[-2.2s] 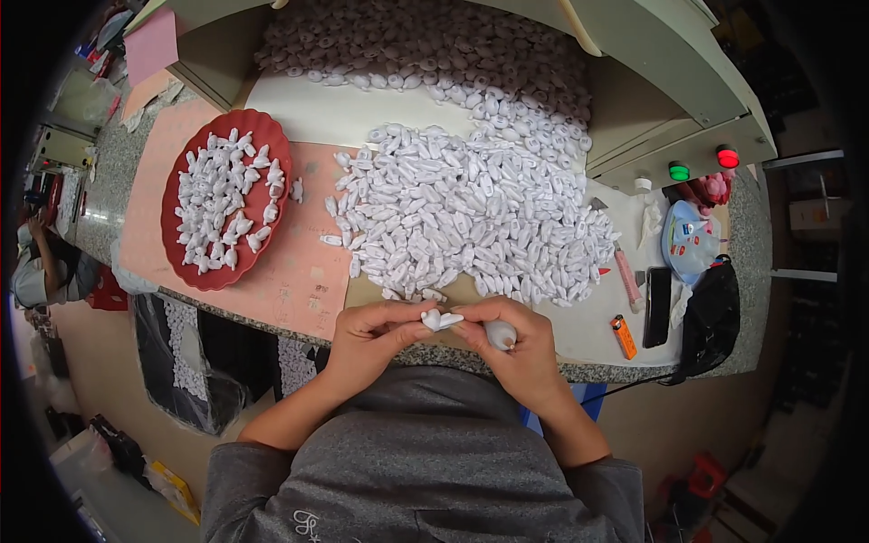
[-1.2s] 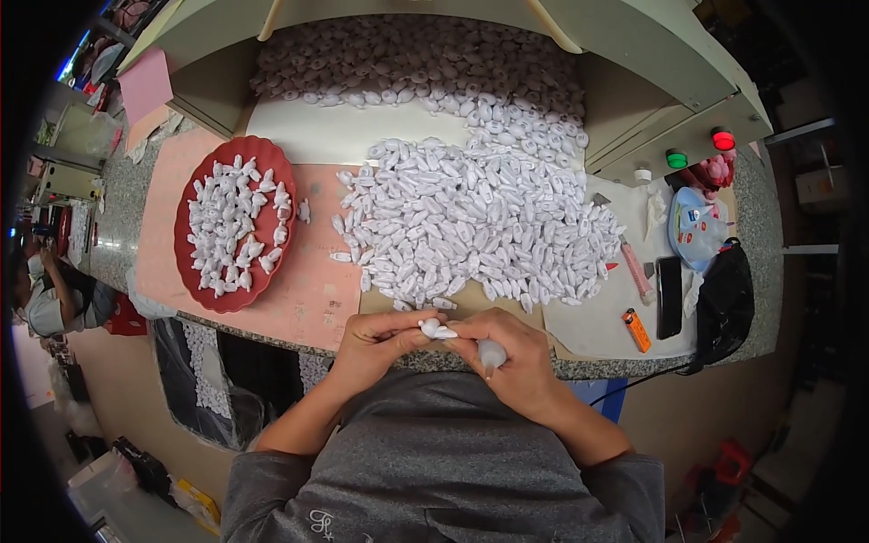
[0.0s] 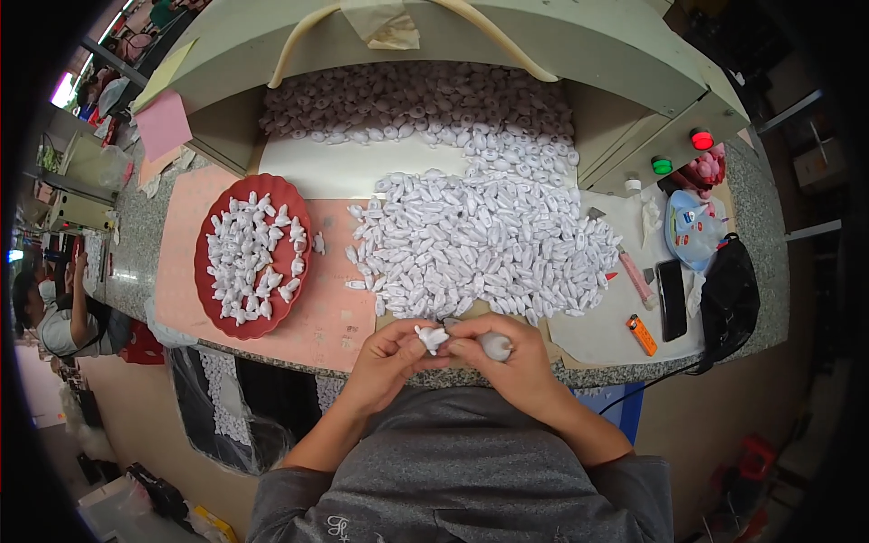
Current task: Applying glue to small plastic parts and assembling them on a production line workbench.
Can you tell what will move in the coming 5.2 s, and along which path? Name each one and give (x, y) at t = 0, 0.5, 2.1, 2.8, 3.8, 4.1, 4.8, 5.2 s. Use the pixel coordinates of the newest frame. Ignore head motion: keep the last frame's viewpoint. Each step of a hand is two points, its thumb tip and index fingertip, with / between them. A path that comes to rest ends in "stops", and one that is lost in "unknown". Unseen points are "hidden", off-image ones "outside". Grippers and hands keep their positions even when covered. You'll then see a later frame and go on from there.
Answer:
translucent glue bottle: (496, 346) (542, 334) hidden (542, 310) (509, 330) (527, 327) (509, 352) (502, 349)
round white plastic body part: (428, 335) (350, 293) hidden hidden hidden hidden hidden hidden
tapered white plastic part: (439, 339) (355, 307) hidden hidden hidden hidden hidden hidden
round white plastic body part: hidden hidden (460, 143) (474, 330) (434, 320) (437, 321) (425, 334) (429, 332)
left hand: (418, 339)/(433, 321) (339, 306)/(352, 285) (466, 159)/(457, 141) (472, 346)/(484, 323) (426, 331)/(443, 301) (423, 328)/(441, 299) (409, 334)/(430, 322) (410, 330)/(434, 320)
right hand: (457, 351)/(456, 335) (508, 328)/(502, 315) (568, 302)/(563, 289) (515, 310)/(508, 303) (498, 342)/(496, 325) (517, 339)/(523, 318) (488, 369)/(510, 334) (479, 367)/(503, 331)

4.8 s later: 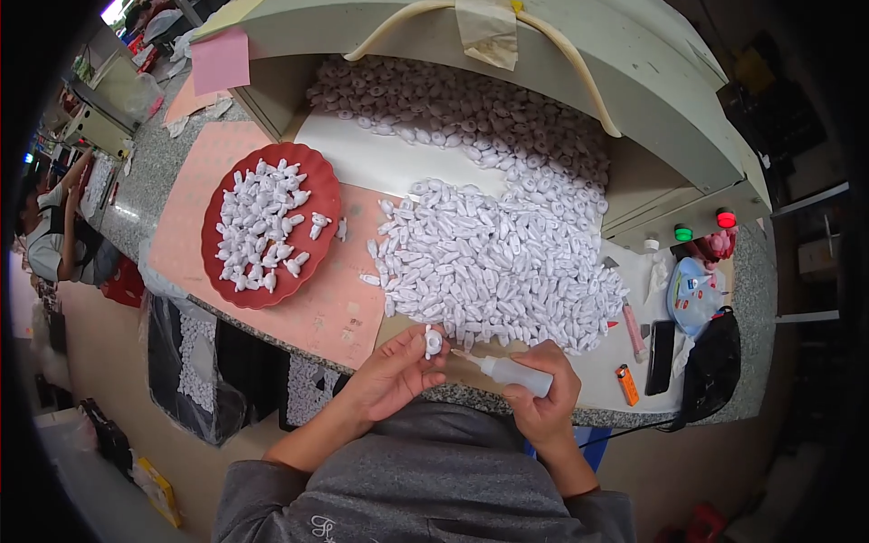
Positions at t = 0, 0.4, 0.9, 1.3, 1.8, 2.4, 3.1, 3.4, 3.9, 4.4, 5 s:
translucent glue bottle: (516, 375) (510, 371) (508, 372) (509, 376) (511, 377) (506, 378) (495, 370) (471, 361) (478, 366) (509, 377) (512, 376)
round white plastic body part: (433, 342) (437, 340) (439, 342) (440, 342) (439, 341) (440, 349) (401, 333) (386, 331) (407, 339) (431, 341) (452, 361)
tapered white plastic part: hidden hidden hidden hidden hidden hidden hidden (468, 341) (477, 346) (481, 375) (468, 366)
left hand: (417, 339)/(439, 331) (419, 335)/(444, 330) (422, 335)/(447, 331) (423, 335)/(447, 333) (424, 336)/(446, 335) (427, 340)/(451, 339) (383, 330)/(405, 321) (368, 329)/(391, 319) (388, 338)/(410, 327) (414, 341)/(433, 331) (442, 368)/(452, 350)
right hand: (493, 387)/(521, 358) (485, 384)/(514, 355) (485, 387)/(514, 356) (487, 390)/(511, 359) (491, 385)/(514, 362) (484, 389)/(508, 362) (486, 365)/(490, 343) (474, 369)/(474, 338) (477, 368)/(484, 340) (480, 381)/(488, 365) (476, 376)/(481, 367)

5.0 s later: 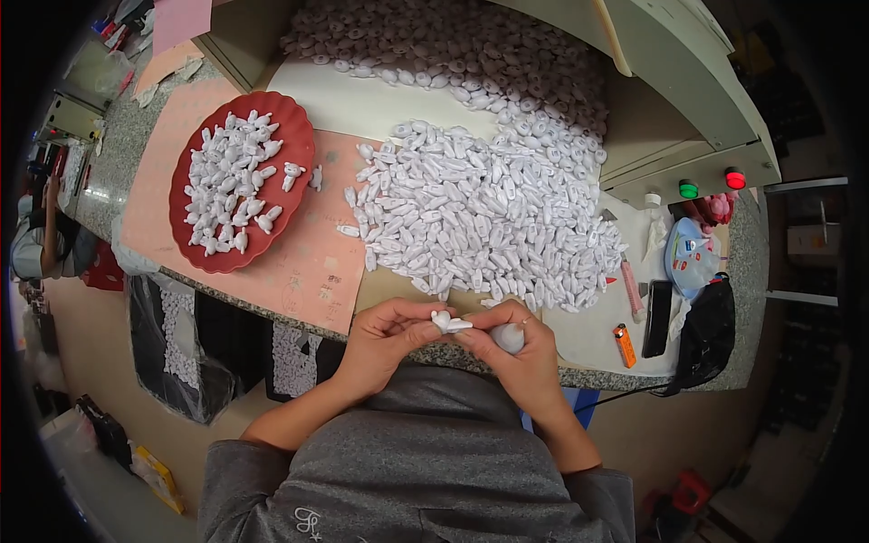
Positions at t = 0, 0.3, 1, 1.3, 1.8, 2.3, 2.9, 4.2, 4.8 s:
translucent glue bottle: (508, 337) (508, 342) (501, 352) (491, 359) (501, 349) (555, 342) (549, 322) (531, 346) (529, 348)
round white plastic body part: (441, 320) (443, 327) (438, 329) (432, 328) (360, 274) hidden hidden hidden hidden
tapered white plastic part: (459, 326) (462, 332) (458, 336) (453, 335) (381, 273) hidden hidden hidden hidden
round white plastic body part: hidden hidden hidden hidden hidden hidden (463, 204) (440, 312) (439, 312)
left hand: (431, 328)/(440, 308) (434, 337)/(444, 319) (430, 339)/(438, 322) (427, 337)/(435, 316) (349, 284)/(352, 258) (455, 118)/(459, 100) (451, 206)/(471, 188) (424, 308)/(453, 295) (426, 307)/(456, 294)
right hand: (468, 337)/(474, 327) (470, 343)/(475, 334) (463, 347)/(469, 337) (459, 349)/(465, 336) (465, 342)/(472, 315) (528, 333)/(536, 304) (523, 334)/(537, 302) (505, 367)/(537, 330) (509, 363)/(533, 331)

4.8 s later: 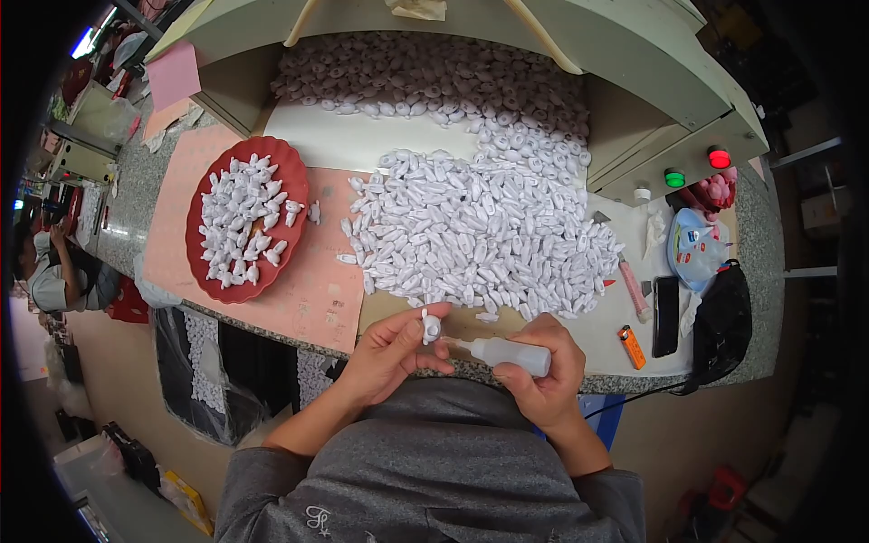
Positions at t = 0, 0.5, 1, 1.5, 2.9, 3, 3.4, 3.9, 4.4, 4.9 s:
translucent glue bottle: (512, 356) (514, 353) (537, 337) (498, 344) (519, 358) (518, 355) (523, 356) (506, 359) (503, 359) (518, 349)
round white plastic body part: (430, 327) (430, 329) (413, 319) (384, 304) (413, 323) (414, 322) (441, 334) (446, 341) (447, 340) (462, 338)
tapered white plastic part: hidden hidden hidden hidden (500, 337) (501, 336) (476, 342) (459, 346) (462, 345) (477, 341)
left hand: (416, 323)/(447, 310) (413, 320)/(448, 311) (393, 313)/(428, 302) (363, 304)/(391, 292) (393, 319)/(421, 309) (394, 319)/(421, 309) (426, 335)/(447, 321) (435, 350)/(444, 329) (436, 350)/(443, 338) (451, 348)/(461, 328)
right hand: (492, 371)/(516, 339) (490, 367)/(520, 336) (523, 347)/(544, 324) (495, 330)/(493, 318) (509, 347)/(512, 333) (510, 343)/(513, 330) (484, 352)/(486, 340) (467, 359)/(466, 340) (468, 355)/(469, 343) (481, 350)/(484, 340)

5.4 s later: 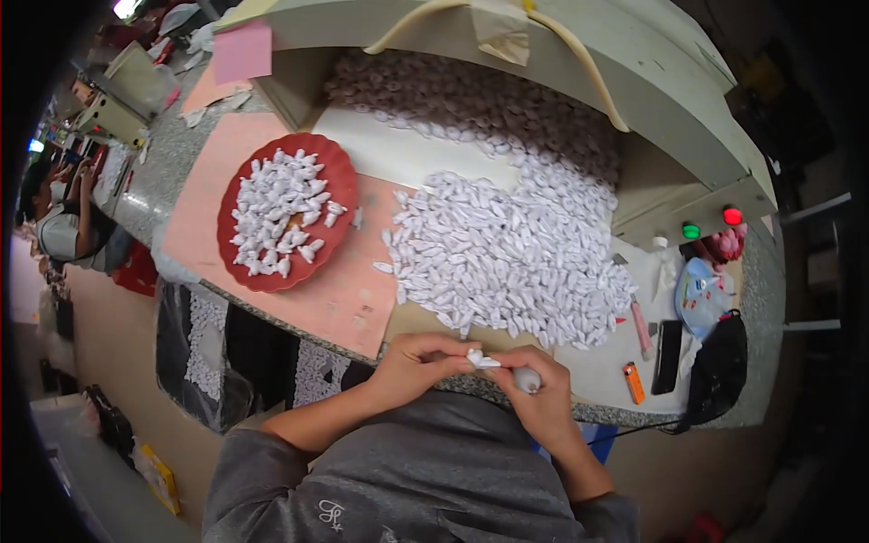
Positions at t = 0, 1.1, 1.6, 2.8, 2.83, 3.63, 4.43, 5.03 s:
translucent glue bottle: (527, 380) (563, 374) (571, 373) (533, 383) (531, 384) (522, 380) stops
left hand: (465, 366)/(474, 352) (465, 155)/(463, 142) (497, 162)/(493, 147) (437, 332)/(468, 324) (437, 333)/(469, 326) (440, 336)/(470, 334) (440, 338)/(468, 333) (442, 338)/(471, 341)
right hand: (496, 372)/(500, 359) (535, 365)/(539, 352) (548, 358)/(555, 340) (517, 395)/(541, 369) (515, 395)/(539, 369) (504, 389)/(530, 366) stops

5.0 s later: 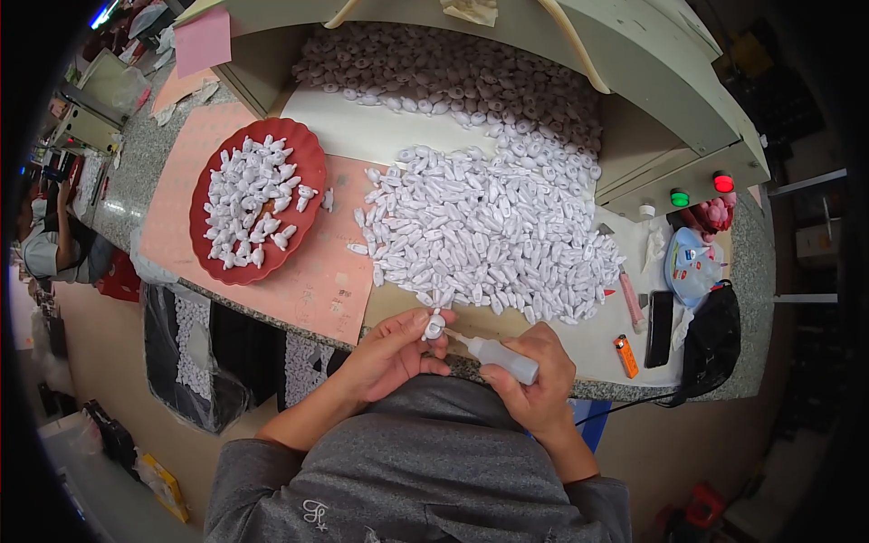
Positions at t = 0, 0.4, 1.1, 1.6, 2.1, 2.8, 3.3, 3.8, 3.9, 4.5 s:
translucent glue bottle: (504, 360) (521, 352) (462, 345) (498, 338) (490, 353) (494, 355) (503, 352) (505, 353) (505, 346) (560, 336)
round white plastic body part: (434, 326) (426, 323) (354, 296) (399, 311) (429, 330) (440, 333) (443, 331) (447, 330) (447, 322) hidden
left hand: (418, 315)/(450, 317) (411, 314)/(443, 315) (334, 296)/(361, 283) (377, 314)/(398, 293) (415, 336)/(429, 316) (431, 342)/(441, 326) (431, 339)/(442, 322) (436, 338)/(449, 319) (437, 331)/(452, 309) (283, 245)/(305, 221)
right hand: (483, 367)/(509, 344) (503, 362)/(523, 340) (460, 340)/(458, 323) (463, 343)/(464, 326) (453, 347)/(458, 332) (461, 354)/(464, 339) (467, 350)/(472, 337) (469, 349)/(474, 337) (468, 343)/(473, 331) (526, 326)/(521, 320)

